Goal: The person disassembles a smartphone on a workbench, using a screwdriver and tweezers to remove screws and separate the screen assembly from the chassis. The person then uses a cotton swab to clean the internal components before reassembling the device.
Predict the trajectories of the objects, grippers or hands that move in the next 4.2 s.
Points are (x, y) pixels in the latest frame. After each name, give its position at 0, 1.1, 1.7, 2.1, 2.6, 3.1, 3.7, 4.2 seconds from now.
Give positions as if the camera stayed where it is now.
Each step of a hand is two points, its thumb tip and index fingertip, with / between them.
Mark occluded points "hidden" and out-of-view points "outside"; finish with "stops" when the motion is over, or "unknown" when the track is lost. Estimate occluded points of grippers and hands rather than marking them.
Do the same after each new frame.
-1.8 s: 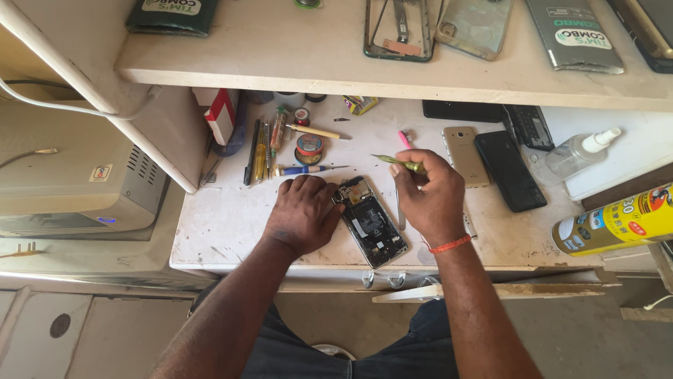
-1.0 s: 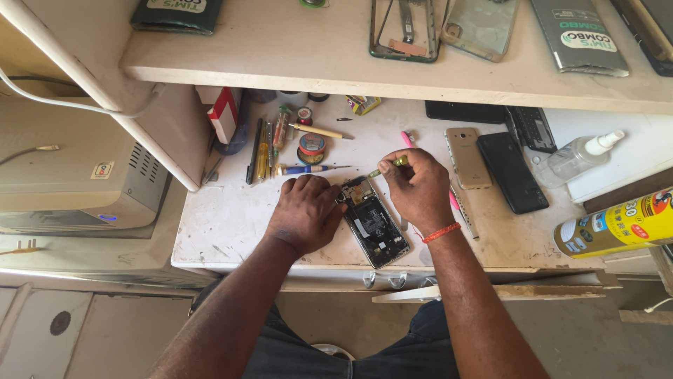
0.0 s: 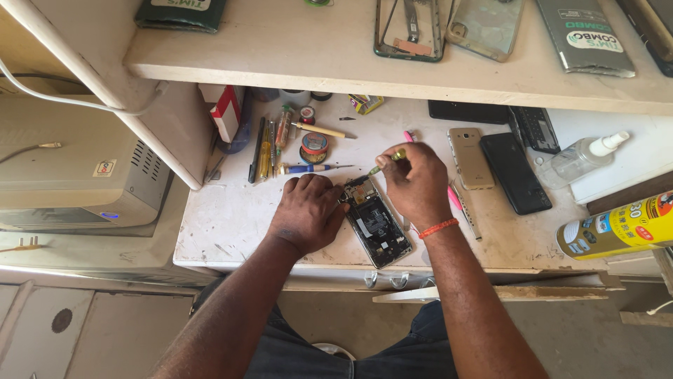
green precision screwdriver: (381, 166) (379, 167) (377, 160) (374, 164) (375, 164) (384, 170) (391, 175) hidden
right hand: (380, 159)/(386, 159) (379, 157)/(386, 158) (367, 155)/(383, 145) (374, 160)/(370, 127) (379, 155)/(376, 128) (394, 168)/(397, 145) (402, 200)/(402, 191) (349, 200)/(367, 190)

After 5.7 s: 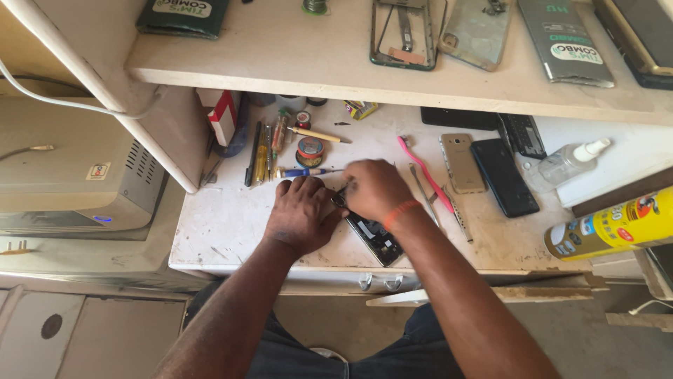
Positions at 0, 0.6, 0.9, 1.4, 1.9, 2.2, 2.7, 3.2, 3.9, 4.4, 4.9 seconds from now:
opened smartphone chassis: (369, 228) (356, 214) (355, 213) (353, 212) (350, 211) (348, 208) (349, 190) (348, 190) (369, 228) stops
left hand: (343, 215)/(330, 197) (339, 213)/(329, 197) (339, 211)/(327, 198) (319, 210)/(323, 197) (319, 214)/(327, 195) (317, 211)/(328, 193) (328, 207)/(331, 192) (330, 212)/(332, 197) (336, 213)/(332, 200) stops
right hand: (352, 185)/(345, 180) (341, 218)/(348, 202) (342, 215)/(347, 201) (337, 214)/(348, 203) (336, 209)/(348, 196) (334, 205)/(349, 200) (338, 202)/(345, 205) (341, 202)/(345, 203) (363, 193)/(346, 182) (348, 193)/(345, 186) (352, 193)/(346, 188)

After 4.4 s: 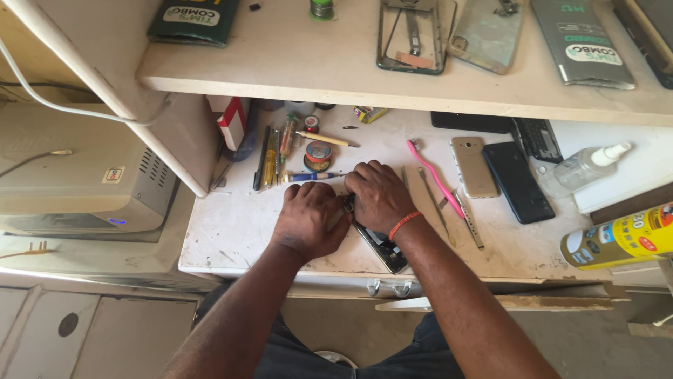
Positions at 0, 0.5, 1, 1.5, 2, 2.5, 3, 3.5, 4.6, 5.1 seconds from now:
opened smartphone chassis: (375, 237) (379, 236) (382, 234) (381, 234) (381, 233) (373, 231) (374, 232) (371, 234) (373, 234) (373, 215)
small black phone board cover: (348, 199) (348, 200) (355, 199) (366, 172) stops
left hand: (345, 220)/(341, 205) (346, 222)/(343, 202) (347, 221)/(344, 200) (345, 223)/(343, 195) (345, 221)/(339, 197) (345, 220)/(344, 198) (346, 218)/(343, 200) (338, 212)/(337, 203) (339, 212)/(337, 198) (333, 203)/(326, 167)
right hand: (357, 197)/(353, 190) (361, 197)/(355, 192) (369, 194)/(366, 192) (378, 186)/(373, 180) (383, 169)/(381, 159) (390, 213)/(386, 201) (392, 211)/(391, 205) (392, 222)/(378, 202) (365, 280)/(385, 233) (387, 246)/(390, 219)

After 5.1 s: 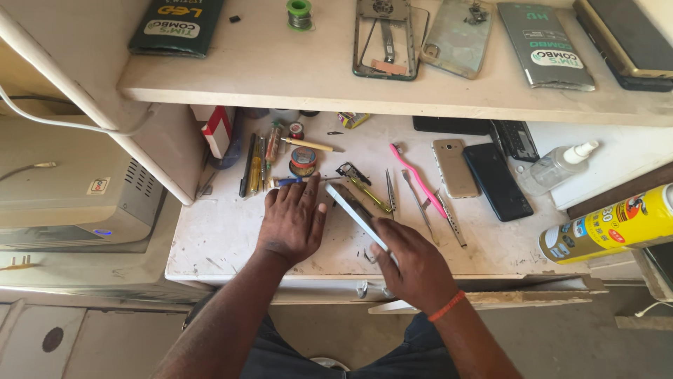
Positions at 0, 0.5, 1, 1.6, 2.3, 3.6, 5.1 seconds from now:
opened smartphone chassis: (360, 218) (374, 202) (369, 203) (366, 241) stops
left hand: (321, 207)/(312, 172) (322, 209)/(314, 176) (324, 208)/(313, 175) (329, 223)/(319, 205) (321, 214)/(322, 206) (320, 215)/(322, 205) (328, 220)/(321, 204)
right hand: (374, 247)/(376, 221) (406, 211)/(389, 213) (396, 237)/(394, 219) (378, 281)/(381, 248) (366, 228)/(357, 218) (368, 222)/(359, 220) (364, 229)/(362, 216)

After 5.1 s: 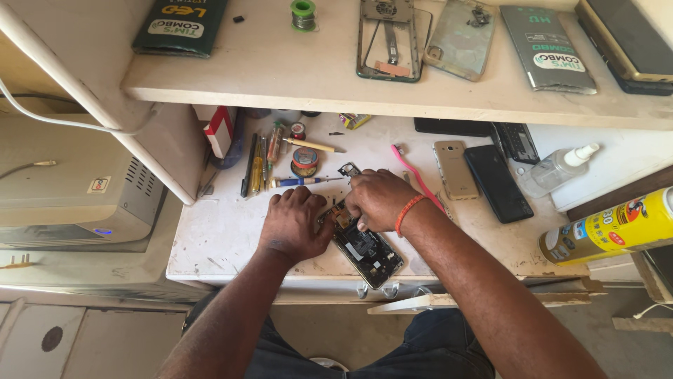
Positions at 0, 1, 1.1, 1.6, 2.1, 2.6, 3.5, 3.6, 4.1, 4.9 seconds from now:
opened smartphone chassis: (365, 244) (365, 244) (364, 243) (363, 244) (365, 244) (351, 238) (355, 236) (354, 236) (353, 234) (349, 232)

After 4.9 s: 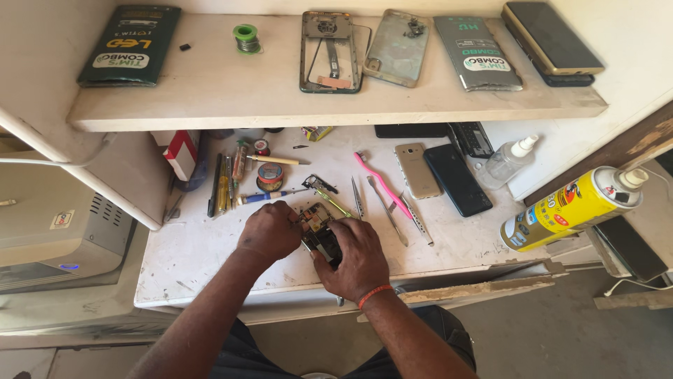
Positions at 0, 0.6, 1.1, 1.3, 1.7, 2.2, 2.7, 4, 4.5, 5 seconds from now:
left hand: (306, 227)/(291, 220) (306, 228)/(290, 221) (306, 228)/(292, 222) (301, 235)/(296, 216) (304, 236)/(304, 215) (305, 233)/(299, 216) (304, 234)/(294, 213) (304, 225)/(302, 220) (307, 230)/(296, 221) (285, 212)/(287, 209)

